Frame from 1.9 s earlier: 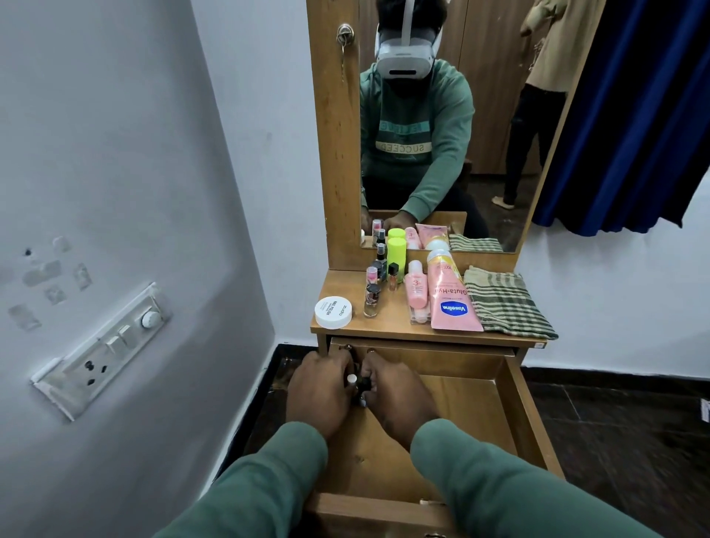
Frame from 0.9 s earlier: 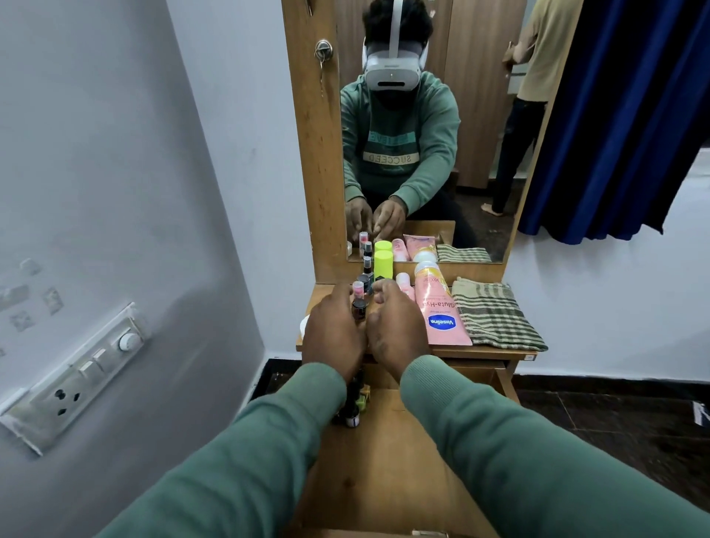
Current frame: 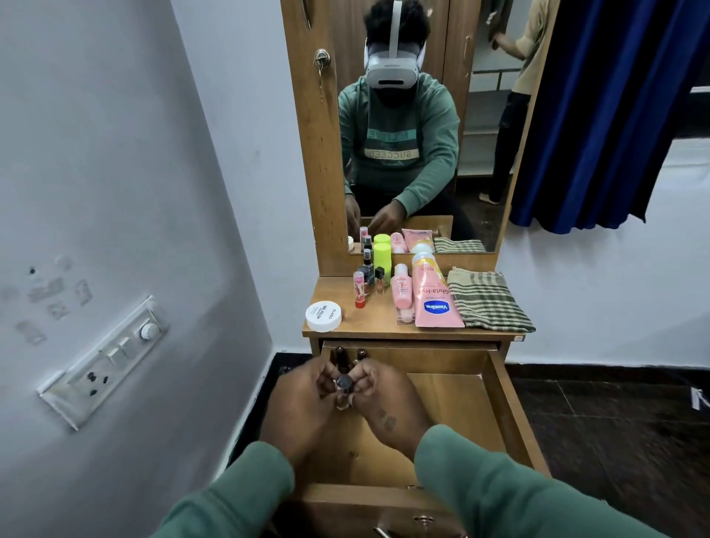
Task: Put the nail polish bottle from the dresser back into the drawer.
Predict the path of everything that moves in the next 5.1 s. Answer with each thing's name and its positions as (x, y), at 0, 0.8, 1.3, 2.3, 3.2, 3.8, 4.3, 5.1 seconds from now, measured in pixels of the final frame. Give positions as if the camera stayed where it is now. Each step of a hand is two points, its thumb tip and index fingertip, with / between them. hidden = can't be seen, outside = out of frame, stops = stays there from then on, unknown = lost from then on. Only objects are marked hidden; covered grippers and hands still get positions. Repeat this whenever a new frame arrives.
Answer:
glitter nail polish bottle with dark cap: (344, 389) hidden hidden hidden (333, 404) stops
pink lip balm stick: (359, 288) (359, 288) (359, 288) (359, 288) (363, 282) (392, 350) (390, 363) (383, 367)
left hand: (338, 398)/(343, 386) (348, 392)/(342, 384) (321, 394)/(327, 385) (317, 409)/(330, 398) (362, 295)/(364, 283) (381, 369)/(388, 341) (397, 402)/(394, 365) (400, 401)/(396, 373)
right hand: (350, 395)/(342, 389) (353, 401)/(347, 395) (344, 406)/(338, 401) (347, 412)/(342, 418) (367, 300)/(359, 289) (394, 360)/(385, 353) (392, 370)/(383, 366) (398, 378)/(395, 375)

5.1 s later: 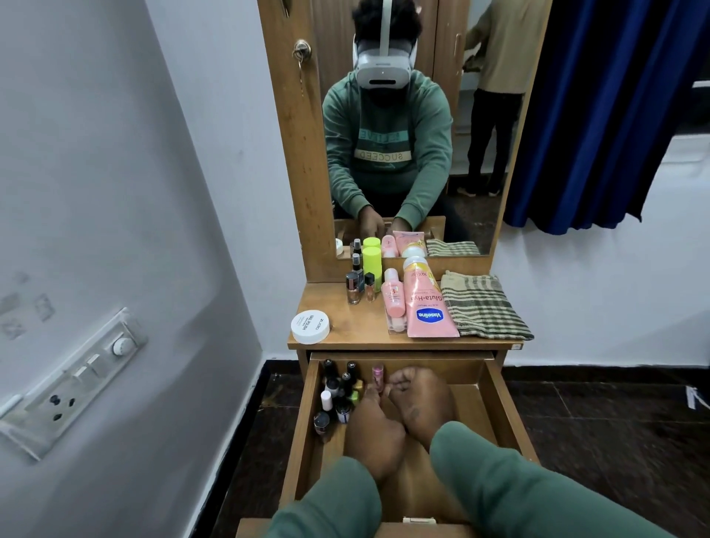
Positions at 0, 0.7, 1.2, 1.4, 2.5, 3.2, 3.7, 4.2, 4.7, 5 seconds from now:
brown nail polish bottle with grey cap: (353, 288) (353, 288) (352, 288) (348, 288) (347, 424) (338, 422) stops
slim amber vial with black cap: (369, 286) (369, 286) (369, 286) (369, 286) (369, 286) (369, 286) (369, 286) (369, 286) (363, 279) (374, 340)
left hand: (393, 417)/(388, 385) (342, 305)/(329, 267) (351, 307)/(358, 287) (347, 306)/(358, 289) (362, 467)/(376, 442) (359, 461)/(362, 459) (359, 418)/(386, 390) (369, 292)/(365, 275) (358, 299)/(369, 277) (361, 363)/(390, 345)
right hand: (390, 390)/(387, 388) (358, 302)/(356, 279) (357, 307)/(350, 300) (352, 305)/(345, 297) (355, 440)/(334, 435) (360, 442)/(338, 441) (362, 390)/(350, 394) (385, 281)/(380, 265) (368, 279)/(363, 273) (377, 335)/(371, 326)

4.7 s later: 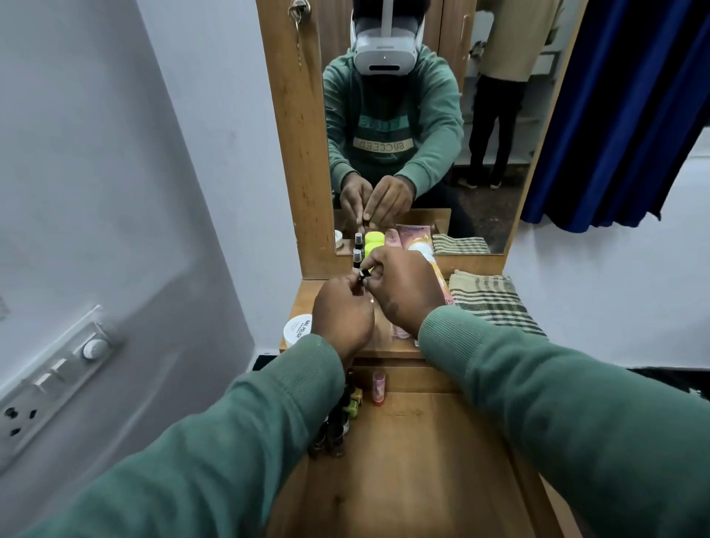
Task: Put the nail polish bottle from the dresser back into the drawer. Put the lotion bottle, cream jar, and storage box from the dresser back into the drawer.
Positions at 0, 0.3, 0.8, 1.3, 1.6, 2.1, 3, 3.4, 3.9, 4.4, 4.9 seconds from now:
slim amber vial with black cap: (364, 278) (376, 350) (382, 410) (377, 407) stops
neon green bottle: (374, 249) (374, 249) (374, 249) (374, 249) (374, 249) (374, 249) (375, 262) (377, 226) (396, 321) (408, 398) (404, 388)
left hand: (358, 302)/(371, 277) (363, 378)/(396, 358) (391, 431)/(384, 389) (394, 450)/(386, 393) (398, 453)/(388, 397) (374, 434)/(363, 382) (371, 257)/(370, 234) (373, 215)/(372, 195) (393, 317)/(393, 291) (397, 399)/(408, 387) (392, 403)/(407, 378)
right hand: (370, 279)/(365, 272) (381, 345)/(374, 335) (399, 408)/(397, 401) (394, 413)/(387, 406) (393, 416)/(388, 408) (402, 411)/(398, 413) (382, 261)/(379, 244) (379, 225)/(381, 203) (396, 317)/(393, 288) (412, 400)/(406, 372) (410, 391)/(402, 364)

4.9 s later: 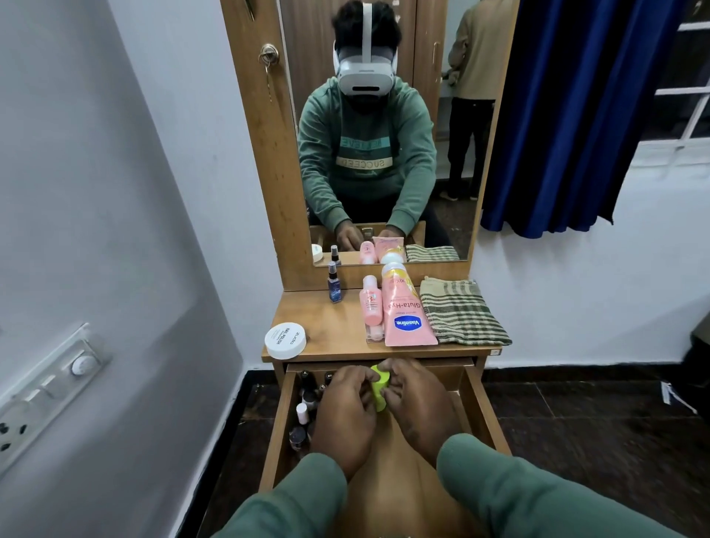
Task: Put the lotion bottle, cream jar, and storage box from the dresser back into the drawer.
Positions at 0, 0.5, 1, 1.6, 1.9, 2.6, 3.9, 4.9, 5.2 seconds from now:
small blue spray bottle: (334, 285) (334, 285) (334, 285) (340, 287) (366, 374) (377, 409) hidden (375, 402) (375, 402)
round white jar: (285, 341) (285, 341) (285, 341) (285, 341) (285, 341) (285, 341) (277, 342) (306, 508) (314, 520)
left hand: (368, 402)/(381, 377) (357, 392)/(372, 369) (320, 293)/(322, 270) (333, 315)/(359, 284) (352, 408)/(377, 367) (366, 447)/(376, 401) (281, 362)/(271, 337) (296, 502)/(294, 491) (301, 491)/(307, 470)
right hand: (385, 390)/(378, 366) (387, 398)/(379, 384) (353, 281)/(343, 272) (357, 299)/(327, 293) (386, 377)/(364, 368) (399, 420)/(369, 408) (295, 349)/(297, 327) (332, 517)/(325, 482) (327, 528)/(318, 493)

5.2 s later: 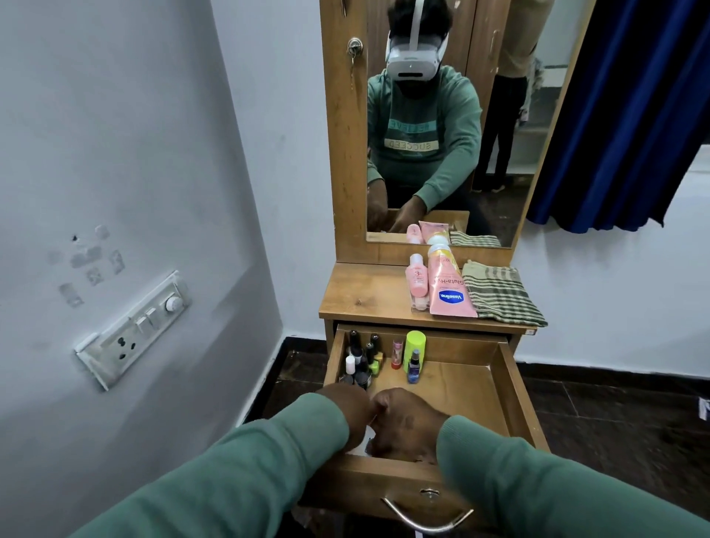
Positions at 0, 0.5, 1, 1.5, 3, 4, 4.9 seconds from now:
left hand: (350, 420)/(354, 408) (357, 410)/(360, 408) (383, 385)/(385, 383) (388, 377)/(392, 383) (399, 348)/(408, 350) (419, 269)/(411, 263) (420, 287)/(412, 268)
right hand: (369, 452)/(362, 426) (384, 427)/(368, 416) (409, 390)/(389, 384) (411, 401)/(397, 388) (411, 383)/(404, 377) (424, 268)/(417, 259) (417, 276)/(405, 265)

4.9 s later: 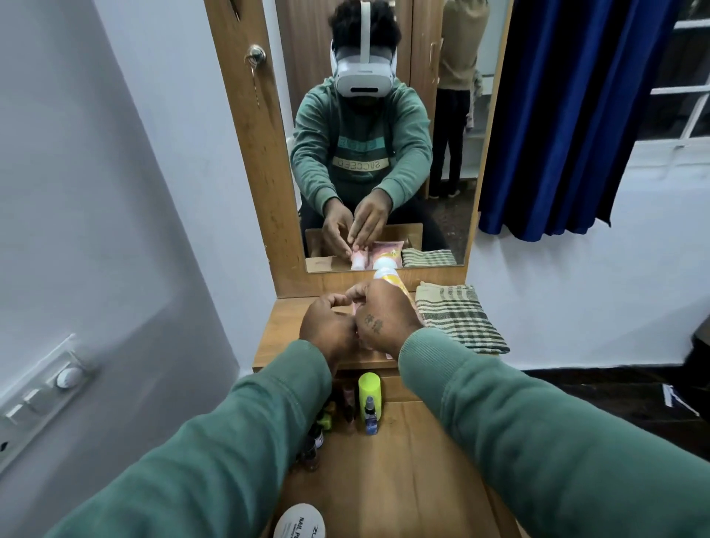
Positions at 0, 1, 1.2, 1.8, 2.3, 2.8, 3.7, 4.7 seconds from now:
pink Vaseline lotion tube: (394, 284) (406, 313) (415, 307) (460, 415) (437, 455) (444, 412) (457, 476) (457, 476)
small pink bottle: (356, 307) hidden hidden (366, 313) (366, 313) (366, 313) (366, 313) (425, 388)
left hand: (366, 325)/(356, 303) (391, 313)/(390, 292) (401, 310)/(397, 283) (444, 414)/(442, 376) (439, 475)/(445, 433) (446, 453)/(449, 432) (345, 314)/(352, 307) (420, 407)/(424, 383)
right hand: (361, 312)/(347, 300) (400, 312)/(410, 286) (410, 308)/(419, 286) (461, 409)/(464, 374) (439, 475)/(439, 428) (440, 474)/(450, 408) (407, 319)/(396, 300) (434, 404)/(425, 382)

